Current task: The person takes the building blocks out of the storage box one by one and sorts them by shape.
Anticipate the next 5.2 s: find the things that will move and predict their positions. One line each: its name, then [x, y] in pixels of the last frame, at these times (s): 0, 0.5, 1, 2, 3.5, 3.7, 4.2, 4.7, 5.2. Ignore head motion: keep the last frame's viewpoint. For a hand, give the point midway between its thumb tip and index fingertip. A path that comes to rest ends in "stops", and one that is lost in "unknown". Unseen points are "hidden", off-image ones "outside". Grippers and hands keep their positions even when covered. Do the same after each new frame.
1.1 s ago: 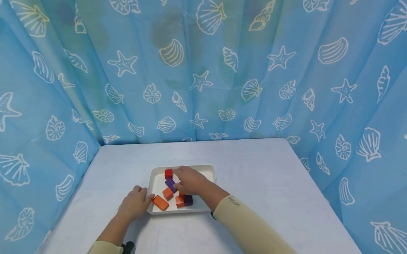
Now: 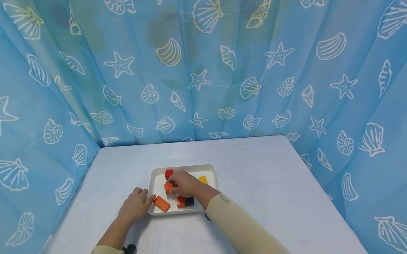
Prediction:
orange cube block: [169, 188] [185, 176] [210, 166] [226, 171] stops
right hand: [174, 187] [189, 175] [213, 165] [229, 171] [180, 171] [175, 175] [175, 176] [176, 174] [179, 169]

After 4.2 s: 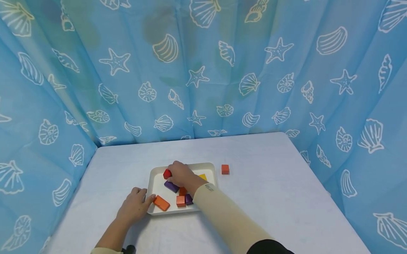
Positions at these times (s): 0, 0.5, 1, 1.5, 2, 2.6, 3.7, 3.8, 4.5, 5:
red cube block: [167, 174] [167, 173] [172, 168] [183, 164] [200, 158] [229, 161] [236, 169] stops
right hand: [174, 174] [175, 172] [178, 167] [189, 163] [205, 157] [233, 161] [239, 168] [239, 168] [238, 164] [205, 163]

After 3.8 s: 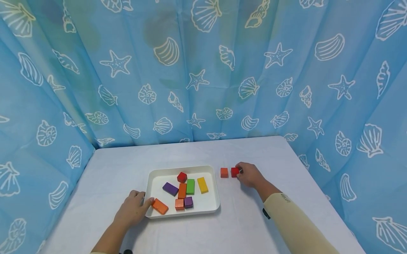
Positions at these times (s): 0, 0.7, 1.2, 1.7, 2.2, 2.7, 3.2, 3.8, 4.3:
red cube block: [182, 177] [182, 177] [182, 177] [181, 177] [181, 177] [187, 170] [215, 163] [243, 164] [246, 169]
right hand: [238, 171] [237, 167] [204, 165] [185, 176] [186, 177] [192, 169] [218, 163] [245, 163] [248, 170]

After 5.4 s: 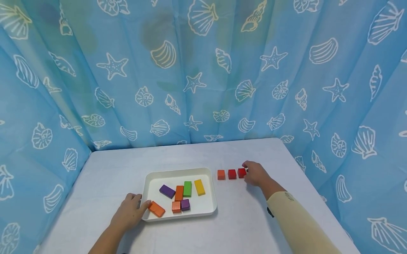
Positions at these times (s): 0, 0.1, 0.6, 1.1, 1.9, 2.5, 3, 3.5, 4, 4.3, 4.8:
purple cube block: [185, 205] [185, 205] [185, 205] [185, 205] [201, 181] [256, 169] [252, 172] stops
right hand: [245, 171] [244, 170] [216, 171] [189, 200] [205, 181] [257, 168] [254, 171] [253, 165] [206, 171] [185, 192] [181, 205]

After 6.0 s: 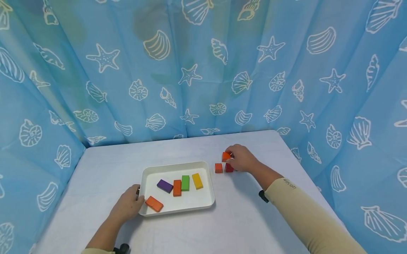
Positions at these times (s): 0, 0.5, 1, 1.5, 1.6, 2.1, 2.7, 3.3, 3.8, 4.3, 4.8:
orange cube block: [226, 157] [262, 160] [259, 165] stops
orange rectangular block: [154, 204] [154, 204] [154, 204] [154, 204] [154, 204] [154, 204] [154, 204] [154, 204] [153, 204] [153, 204] [160, 192]
right hand: [229, 157] [262, 160] [261, 164] [261, 164] [261, 163] [254, 158] [205, 164] [165, 194] [159, 200] [160, 201] [166, 190]

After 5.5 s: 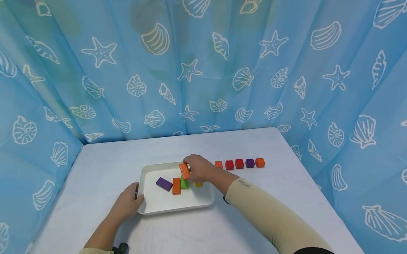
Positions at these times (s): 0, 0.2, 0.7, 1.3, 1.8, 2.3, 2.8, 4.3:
orange rectangular block: [184, 171] [192, 167] [215, 166] [221, 182] stops
right hand: [189, 170] [195, 167] [218, 166] [224, 182] [224, 183] [221, 177] [189, 171] [172, 179]

